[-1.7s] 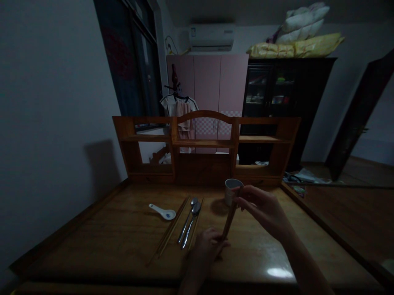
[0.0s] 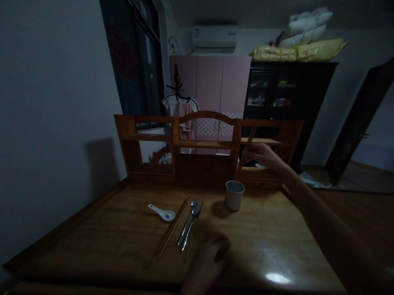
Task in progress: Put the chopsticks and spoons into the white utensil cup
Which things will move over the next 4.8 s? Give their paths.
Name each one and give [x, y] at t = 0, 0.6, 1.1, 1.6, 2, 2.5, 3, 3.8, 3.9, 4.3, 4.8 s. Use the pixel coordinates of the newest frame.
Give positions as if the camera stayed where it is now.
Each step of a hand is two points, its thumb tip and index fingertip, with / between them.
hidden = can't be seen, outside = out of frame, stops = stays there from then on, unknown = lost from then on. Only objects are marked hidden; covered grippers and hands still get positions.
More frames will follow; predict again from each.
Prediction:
pair of wooden chopsticks: [246, 151] [234, 179] stops
left hand: [229, 259]/[233, 246] [225, 243]/[232, 244] [224, 244]/[232, 246] [224, 244]/[232, 247] [224, 245]/[232, 248] [225, 245]/[232, 248] [225, 246]/[232, 248] [225, 246]/[232, 247] [225, 246]/[232, 248] [225, 247]/[232, 248] [226, 243]/[232, 246]
right hand: [243, 155]/[243, 155] [234, 180]/[236, 181] [234, 181]/[237, 182] unknown

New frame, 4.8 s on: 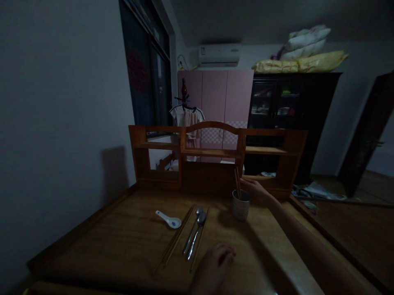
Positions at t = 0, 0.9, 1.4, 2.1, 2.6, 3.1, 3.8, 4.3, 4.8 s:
pair of wooden chopsticks: hidden hidden [189, 228] [220, 235] [222, 235] [220, 232] [221, 232] [232, 240] [243, 258]
left hand: [232, 253]/[238, 257] [177, 246]/[179, 247] [190, 249]/[186, 243] [216, 259]/[218, 256] [219, 264]/[221, 257] [222, 264]/[221, 261] [224, 264]/[222, 262] [225, 268]/[228, 267] [223, 272]/[229, 270]
right hand: [241, 180]/[238, 181] [201, 251]/[198, 233] [212, 252]/[207, 234] [223, 252]/[223, 257] [221, 254]/[221, 262] [223, 226]/[223, 232] [223, 228]/[222, 233] [234, 240]/[232, 238] [246, 266]/[241, 257]

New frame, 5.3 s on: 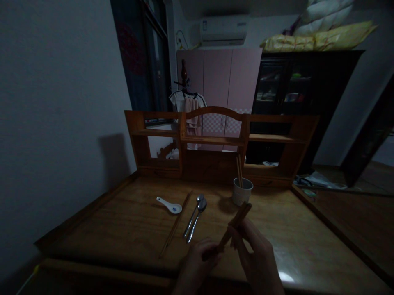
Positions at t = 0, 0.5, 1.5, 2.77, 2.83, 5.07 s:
pair of wooden chopsticks: [231, 229] [217, 227] [252, 159] [247, 175] stops
left hand: [222, 255]/[226, 251] [215, 257]/[223, 252] [218, 247]/[223, 247] stops
right hand: [234, 231]/[232, 232] [218, 226]/[218, 232] [253, 153]/[254, 157] unknown

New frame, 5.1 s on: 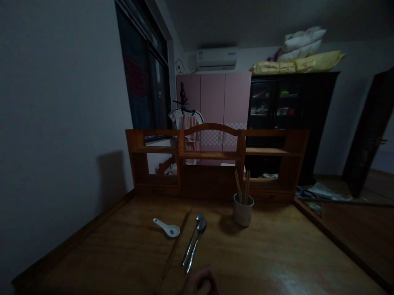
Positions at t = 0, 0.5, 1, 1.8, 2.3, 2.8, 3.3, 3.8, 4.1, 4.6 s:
pair of dark brown chopsticks: [174, 247] [174, 247] [178, 243] [216, 235] [236, 237] [241, 233] [245, 234] [241, 240] [244, 238] [249, 232]

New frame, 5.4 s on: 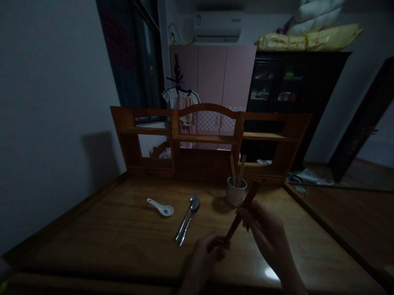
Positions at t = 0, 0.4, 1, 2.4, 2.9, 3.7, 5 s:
pair of dark brown chopsticks: [241, 214] [245, 214] [257, 201] [249, 175] [249, 176] [249, 176] [247, 172]
left hand: [225, 247]/[230, 242] [226, 239]/[228, 238] [216, 230]/[216, 231] [214, 242]/[216, 250] [214, 243]/[218, 250] [215, 244]/[219, 250] [219, 248]/[224, 259]
right hand: [244, 213]/[241, 212] [248, 214]/[245, 211] [263, 198]/[260, 197] [247, 173]/[248, 178] [247, 174]/[248, 180] [247, 173]/[249, 178] [208, 193]/[206, 194]

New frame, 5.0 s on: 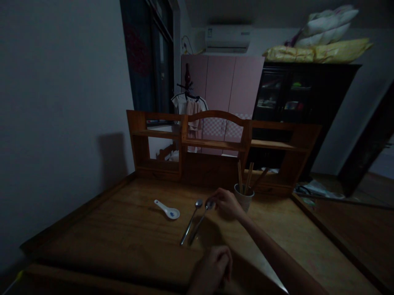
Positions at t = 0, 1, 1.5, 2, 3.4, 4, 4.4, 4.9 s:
large metal spoon: [201, 221] [254, 190] [250, 190] [250, 190] [250, 192] hidden hidden hidden
left hand: [227, 256]/[231, 268] [227, 260]/[231, 268] [226, 258]/[230, 267] [228, 257]/[231, 268] [222, 224]/[225, 226] [203, 193]/[201, 194] [205, 202]/[199, 199] [202, 201]/[199, 200]
right hand: [215, 198]/[213, 199] [261, 180]/[259, 179] [253, 184]/[255, 188] [253, 182]/[256, 184] [261, 184]/[258, 182] [225, 216]/[219, 212] [223, 216]/[217, 214] [223, 221]/[217, 220]

